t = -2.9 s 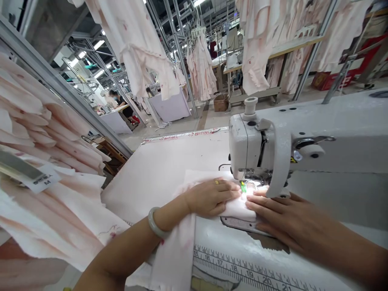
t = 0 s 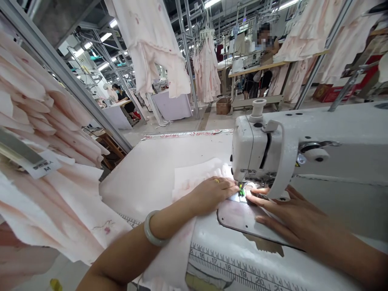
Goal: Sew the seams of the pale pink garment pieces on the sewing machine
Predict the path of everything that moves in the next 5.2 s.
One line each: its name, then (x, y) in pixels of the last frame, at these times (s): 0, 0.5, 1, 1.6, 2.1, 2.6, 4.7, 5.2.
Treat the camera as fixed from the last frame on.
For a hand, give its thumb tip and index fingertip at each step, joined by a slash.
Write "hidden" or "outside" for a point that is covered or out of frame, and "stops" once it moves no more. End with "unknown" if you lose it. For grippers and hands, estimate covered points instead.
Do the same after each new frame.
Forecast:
small pink ruffled garment piece: (185, 222) (189, 219) (192, 220) (196, 216) (196, 209) (198, 205) (198, 194) (196, 195)
left hand: (226, 194)/(238, 191) (204, 161)/(208, 156) (236, 217)/(224, 214) (229, 213)/(241, 207) (227, 204)/(240, 201) (227, 200)/(239, 199) (227, 193)/(236, 191) (226, 192)/(236, 187)
right hand: (256, 216)/(245, 201) (256, 216)/(243, 200) (264, 219)/(245, 211) (253, 232)/(238, 221) (252, 216)/(238, 199) (258, 215)/(245, 204) unknown

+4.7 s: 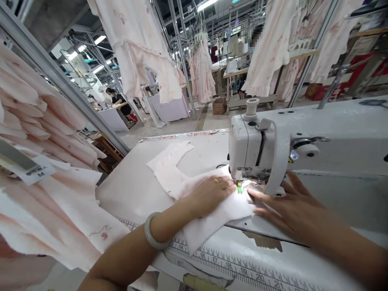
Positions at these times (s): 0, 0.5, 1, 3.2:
small pink ruffled garment piece: (197, 194) (196, 195) (188, 194) (174, 164)
large pink gathered garment panel: (64, 212) (64, 212) (64, 212) (83, 243)
cream plastic clip hanger: (11, 158) (11, 158) (11, 158) outside
left hand: (226, 192)/(234, 190) (224, 191)/(234, 186) (162, 182)/(159, 182) (53, 265)/(49, 286)

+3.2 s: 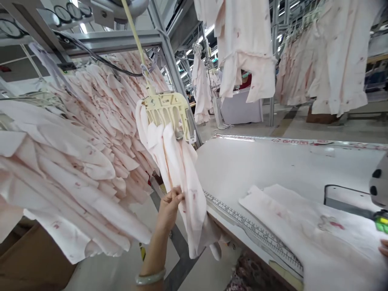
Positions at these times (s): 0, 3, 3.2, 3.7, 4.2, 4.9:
large pink gathered garment panel: (189, 190) (262, 226) (269, 226) (272, 221) (274, 223) (270, 225)
left hand: (182, 191)/(174, 202) (335, 209)/(348, 205) (366, 225)/(363, 217) (376, 230)/(366, 222) (370, 233)/(367, 234) (382, 241)/(364, 235)

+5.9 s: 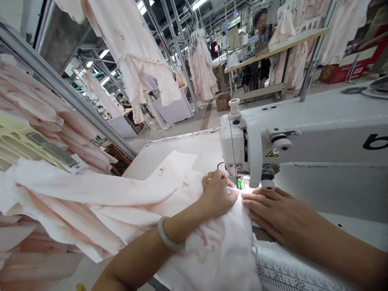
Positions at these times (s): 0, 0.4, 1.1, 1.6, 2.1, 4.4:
large pink gathered garment panel: (188, 222) (190, 217) (187, 214) (181, 212) (180, 212) (182, 207)
left hand: (235, 191)/(232, 191) (233, 183)/(233, 186) (237, 198)/(238, 191) (248, 230)/(243, 202) (221, 197)/(222, 200) (237, 188)/(230, 200)
right hand: (253, 209)/(246, 211) (251, 207)/(239, 199) (255, 204)/(244, 207) (255, 230)/(250, 218) (266, 246)/(246, 244) (256, 208)/(239, 204)

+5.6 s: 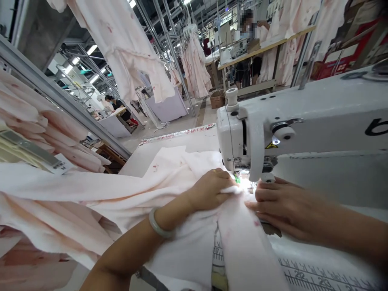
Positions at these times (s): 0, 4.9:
large pink gathered garment panel: (179, 202) (166, 213)
left hand: (236, 191)/(235, 195) (245, 266)/(245, 265)

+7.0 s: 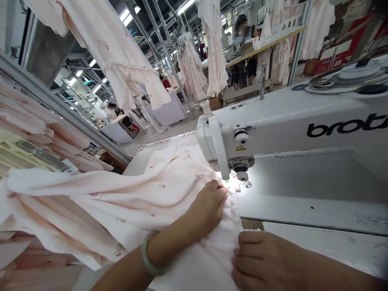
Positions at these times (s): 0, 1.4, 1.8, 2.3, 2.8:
large pink gathered garment panel: (176, 202) (172, 200) (171, 200) (172, 197) (172, 190)
left hand: (224, 194)/(231, 198) (232, 207)/(228, 213) (231, 206)/(231, 199) (225, 204)/(232, 196) (218, 188)/(224, 189)

